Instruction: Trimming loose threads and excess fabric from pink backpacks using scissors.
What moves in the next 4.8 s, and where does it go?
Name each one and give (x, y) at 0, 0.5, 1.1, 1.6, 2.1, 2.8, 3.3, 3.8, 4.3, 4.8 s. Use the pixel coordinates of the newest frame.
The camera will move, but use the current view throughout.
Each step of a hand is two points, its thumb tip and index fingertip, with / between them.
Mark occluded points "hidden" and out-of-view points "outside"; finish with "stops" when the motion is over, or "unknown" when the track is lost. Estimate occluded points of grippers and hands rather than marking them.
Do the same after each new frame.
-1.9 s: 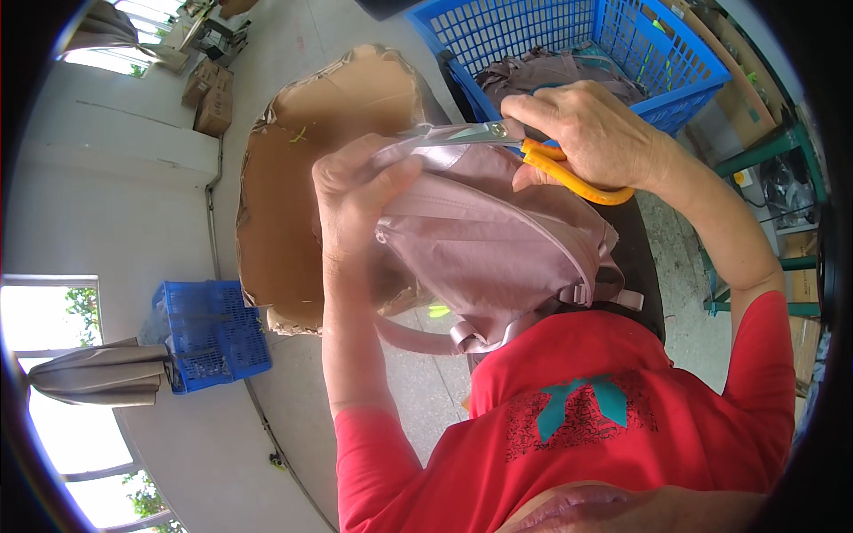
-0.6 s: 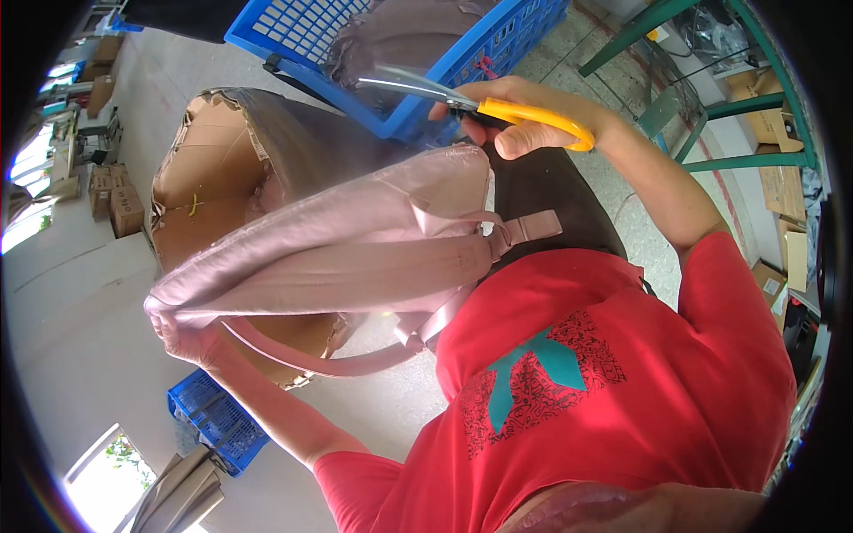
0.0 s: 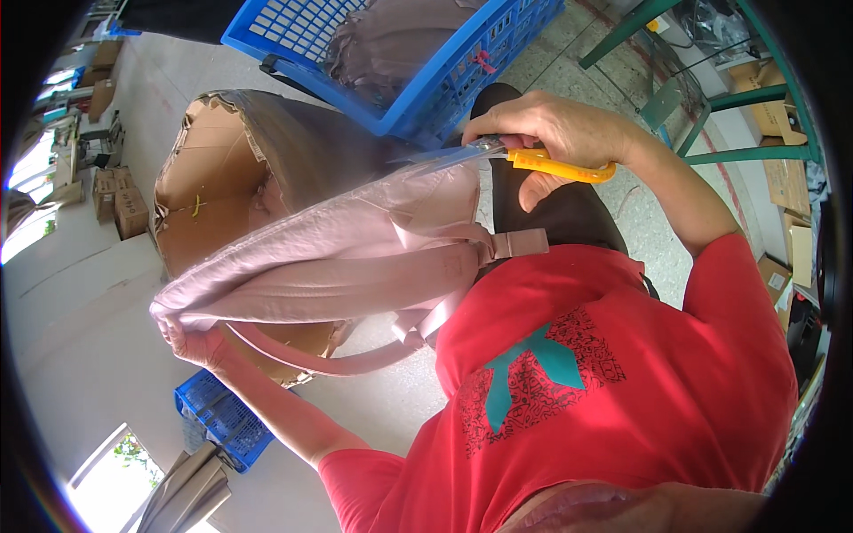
yellow-handled scissors: (509, 155) (516, 159) (509, 155) (500, 118) outside (647, 128) (651, 132) (632, 129) (485, 34) (478, 63)
pink backpack: (340, 256) (342, 259) (359, 254) (360, 245) outside (404, 37) stops
pink backpack: hidden hidden hidden hidden (310, 203) (310, 203) (327, 204) (259, 208) (140, 287) (364, 203)
left hand: (167, 321)/(159, 302) (165, 314)/(161, 294) (168, 305)/(165, 292) (167, 297)/(162, 277) unknown
right hand: (517, 215)/(467, 137) (521, 207)/(478, 139) (526, 224)/(474, 138) (502, 191)/(460, 115) outside (620, 118)/(627, 119) (623, 119)/(626, 125) (611, 120)/(612, 116) (465, 60)/(451, 16) (444, 143)/(393, 69)

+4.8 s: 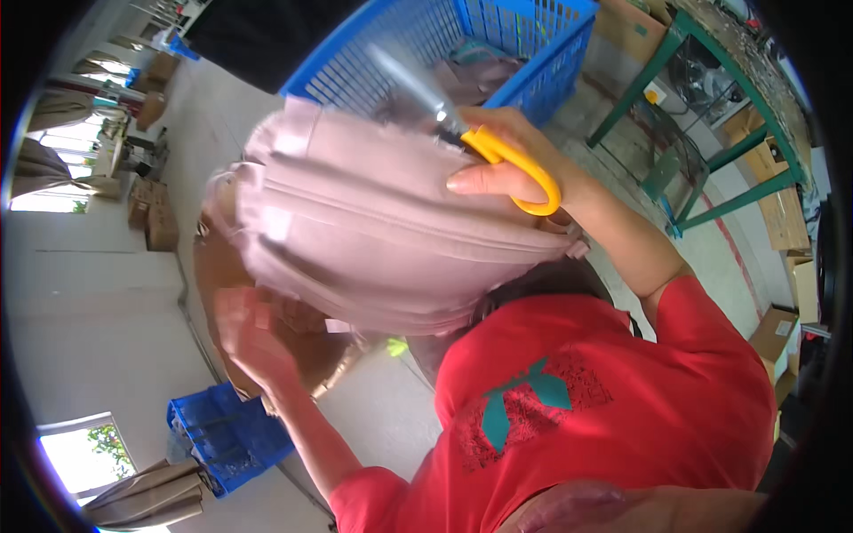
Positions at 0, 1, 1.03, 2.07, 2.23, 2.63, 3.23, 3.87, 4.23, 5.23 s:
yellow-handled scissors: (469, 136) (518, 186) (512, 184) (501, 201) (491, 199) (485, 196) (505, 181) (489, 168) (500, 179) (503, 157)
pink backpack: (393, 220) (433, 247) (433, 245) (433, 258) (432, 258) (436, 259) (444, 260) (444, 257) (448, 254) (453, 263)
left hand: (241, 309)/(232, 284) (335, 164)/(331, 158) (335, 165)/(331, 159) (340, 189)/(334, 184) (342, 191)/(336, 184) (355, 195)/(347, 184) (356, 195)/(353, 177) (401, 188)/(398, 177) (409, 187)/(404, 179) (422, 179)/(373, 124)
right hand: (447, 186)/(419, 138) (524, 229)/(507, 151) (518, 230)/(501, 153) (494, 238)/(506, 195) (486, 231)/(502, 190) (479, 237)/(489, 183) (493, 224)/(495, 175) (486, 231)/(480, 146) (492, 227)/(502, 168) (509, 213)/(520, 151)

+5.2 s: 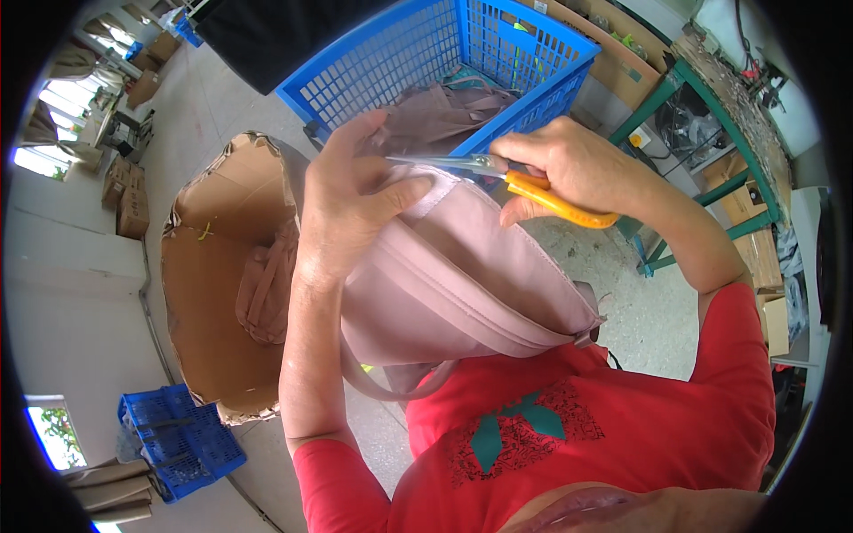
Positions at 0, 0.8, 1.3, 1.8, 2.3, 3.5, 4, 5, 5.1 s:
yellow-handled scissors: (508, 175) (487, 91) (539, 196) (572, 182) (558, 180) (564, 178) (531, 163) stops
pink backpack: (446, 273) (442, 236) (360, 181) (460, 260) (449, 264) (437, 277) (425, 279) stops
left hand: (428, 183)/(384, 123) (291, 268)/(308, 259) (202, 160)/(205, 147) (430, 214)/(434, 191) (437, 223)/(436, 205) (458, 236)/(438, 221) (310, 273)/(299, 245) (290, 292)/(264, 276) (289, 290)/(264, 275)
right hand: (509, 228)/(523, 171) (468, 146)/(466, 133) (518, 226)/(512, 190) (565, 234)/(554, 152) (555, 221)/(557, 166) (565, 231)/(540, 159) (522, 209)/(494, 174) (559, 216)/(519, 153) (554, 212)/(523, 155)

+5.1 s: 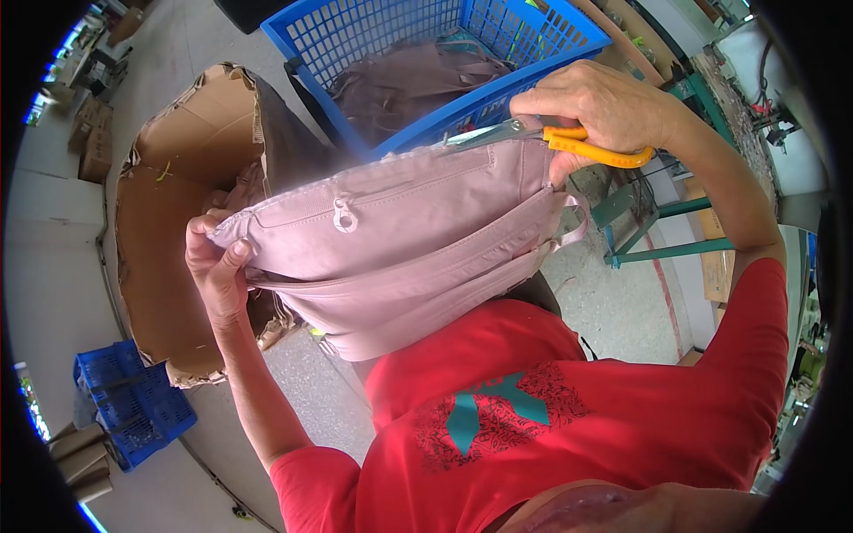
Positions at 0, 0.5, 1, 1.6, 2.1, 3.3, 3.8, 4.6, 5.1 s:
yellow-handled scissors: (544, 133) (528, 135) (540, 151) (521, 163) (506, 175) (454, 198) (433, 193) (403, 205) (405, 205)
pink backpack: (400, 247) (396, 248) (405, 256) (406, 259) (406, 263) (401, 272) (409, 263) (407, 259) (420, 248)
left hand: (246, 246)/(218, 227) (248, 258)/(219, 236) (250, 255)/(224, 234) (251, 264)/(222, 244) (254, 266)/(223, 257) (258, 273)/(228, 269) (264, 273)/(232, 266) (266, 276)/(225, 262) (252, 288)/(211, 253)
right hand: (560, 191)/(535, 124) (549, 192)/(508, 116) (553, 201)/(532, 137) (527, 217)/(520, 153) (517, 230)/(507, 167) (472, 266)/(468, 183) (467, 265)/(441, 174) (420, 271)/(412, 187) (417, 268)/(405, 194)

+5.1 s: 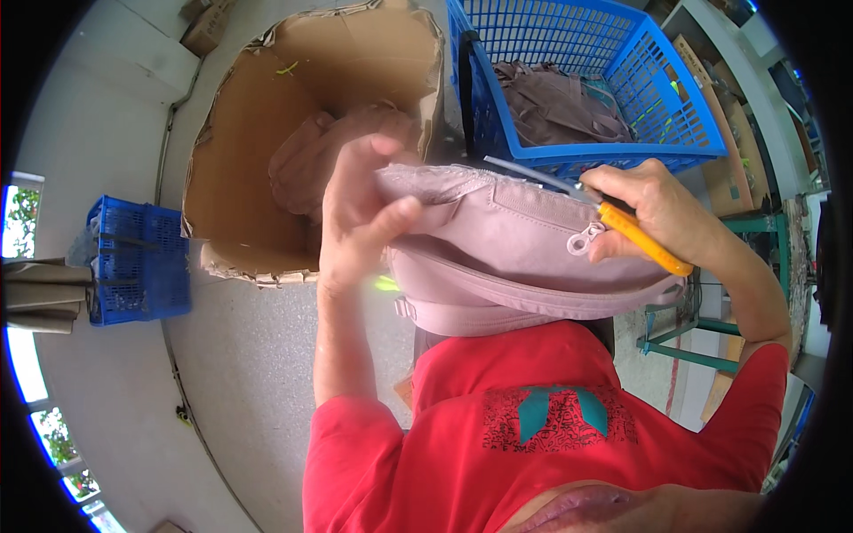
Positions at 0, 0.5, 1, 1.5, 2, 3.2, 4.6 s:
yellow-handled scissors: (601, 208) (563, 186) (577, 181) (703, 31) (696, 188) (680, 142) (611, 138)
pink backpack: (520, 253) (546, 259) (551, 256) (624, 104) (570, 93) stops
pink backpack: (333, 149) (333, 149) (333, 149) (333, 149) (333, 149) (298, 36) (515, 215)
left hand: (432, 203)/(395, 148) (472, 202)/(417, 136) (478, 196)/(422, 134) (500, 85)/(458, 37) (293, 194)/(288, 202) (150, 118)/(153, 92) (498, 61)/(497, 54)
right hand: (587, 261)/(601, 200) (571, 265)/(552, 174) (585, 253)/(569, 167) (683, 36)/(688, 31) (689, 189)/(694, 173) (654, 140)/(666, 109) (582, 193)/(614, 99)

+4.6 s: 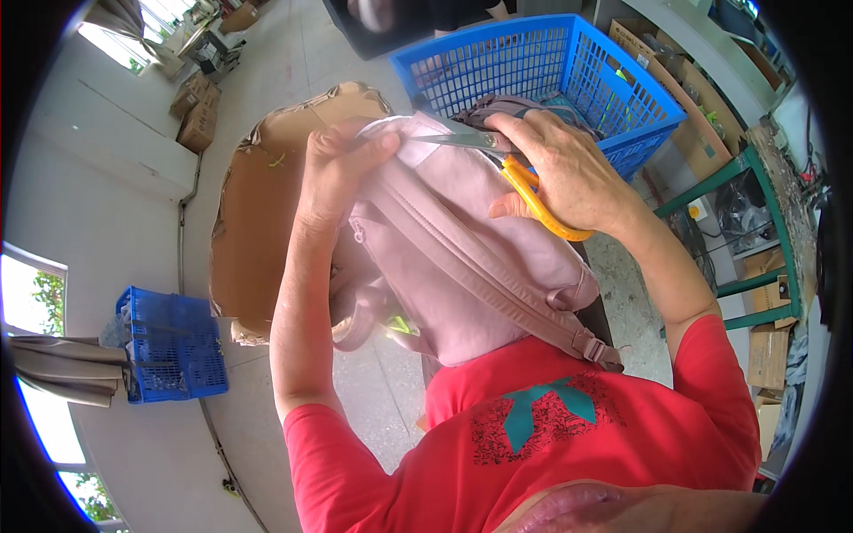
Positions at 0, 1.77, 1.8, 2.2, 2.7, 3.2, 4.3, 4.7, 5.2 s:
yellow-handled scissors: (507, 159) (483, 141) (487, 137) (579, 109) (625, 135) (598, 146) (611, 169) (606, 148) (597, 175)
pink backpack: (460, 247) (454, 259) (454, 258) (449, 210) (451, 207) (487, 234) (505, 250) stops
left hand: (396, 139)/(398, 131) (423, 166)/(414, 145) (413, 161)/(398, 137) (335, 208)/(343, 193) (383, 177)/(390, 160) (456, 200)/(463, 183) (493, 232)/(500, 207) (498, 229)/(499, 191) (441, 246)/(435, 217)
right hand: (497, 212)/(500, 125) (482, 186)/(459, 144) (485, 182)/(463, 142) (551, 137)/(537, 92) (596, 178)/(592, 100) (596, 191)/(592, 124) (611, 204)/(607, 151) (598, 198)/(588, 141) (603, 224)/(578, 155)

